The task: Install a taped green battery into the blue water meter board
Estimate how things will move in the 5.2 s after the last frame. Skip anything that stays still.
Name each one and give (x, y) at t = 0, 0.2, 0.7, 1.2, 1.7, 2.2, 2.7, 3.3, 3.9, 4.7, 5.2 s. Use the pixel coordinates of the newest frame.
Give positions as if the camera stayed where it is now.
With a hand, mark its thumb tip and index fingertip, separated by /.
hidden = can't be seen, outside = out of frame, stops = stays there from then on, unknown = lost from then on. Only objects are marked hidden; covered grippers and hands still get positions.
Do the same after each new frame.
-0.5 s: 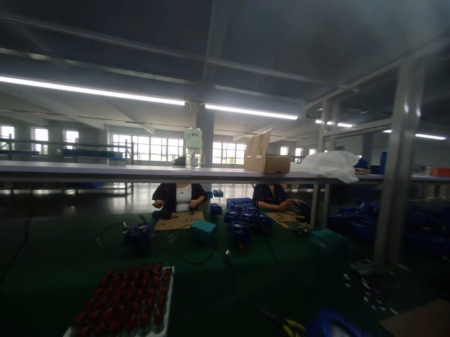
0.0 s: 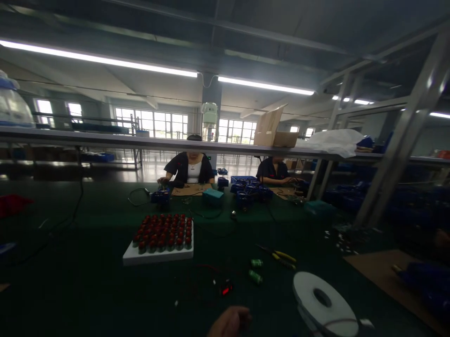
green circuit board with LCD: hidden hidden (219, 301) (219, 301) (219, 301) (219, 301) (201, 316) (220, 292) (220, 275) (226, 269) (228, 268)

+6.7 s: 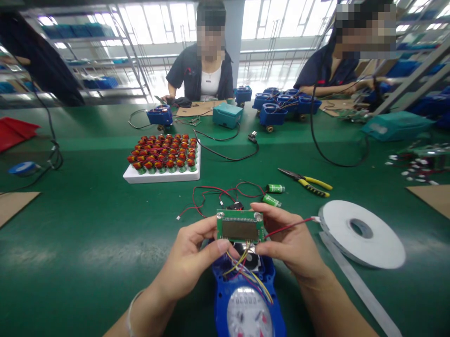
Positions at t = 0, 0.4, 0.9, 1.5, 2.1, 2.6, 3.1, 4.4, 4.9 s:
green circuit board with LCD: (240, 227) (241, 228) (242, 229) (237, 228) (251, 259) (250, 262) (250, 264) hidden (248, 257)
left hand: (232, 241)/(237, 217) (232, 240)/(238, 219) (231, 242)/(238, 223) (231, 239)/(228, 207) (236, 258)/(249, 269) (234, 262)/(248, 273) (235, 262)/(249, 272) unknown
right hand: (255, 248)/(253, 207) (254, 260)/(250, 207) (255, 254)/(251, 207) (248, 238)/(247, 209) (264, 239)/(273, 253) (266, 244)/(278, 257) (265, 242)/(277, 255) unknown

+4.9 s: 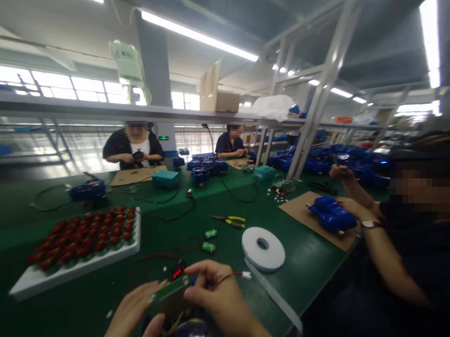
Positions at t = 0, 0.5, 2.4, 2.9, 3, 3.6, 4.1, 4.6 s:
red-black test lead with white plug: (134, 276) (134, 276) (134, 276) (136, 280) (136, 281) (140, 285) (161, 265) (158, 265)
left hand: (184, 299)/(184, 274) (164, 305)/(159, 276) (123, 310)/(143, 294) unknown
right hand: (180, 301)/(182, 279) (188, 294)/(190, 282) (210, 291)/(206, 267) unknown

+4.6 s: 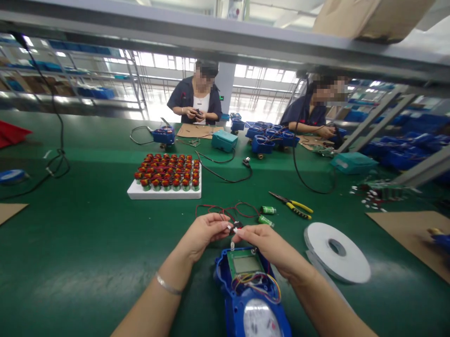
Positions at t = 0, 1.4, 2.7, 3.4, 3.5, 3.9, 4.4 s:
left hand: (233, 224)/(229, 221) (237, 230)/(234, 224) (223, 260)/(227, 260) stops
right hand: (236, 230)/(235, 244) (244, 238)/(233, 243) (263, 251)/(249, 257) stops

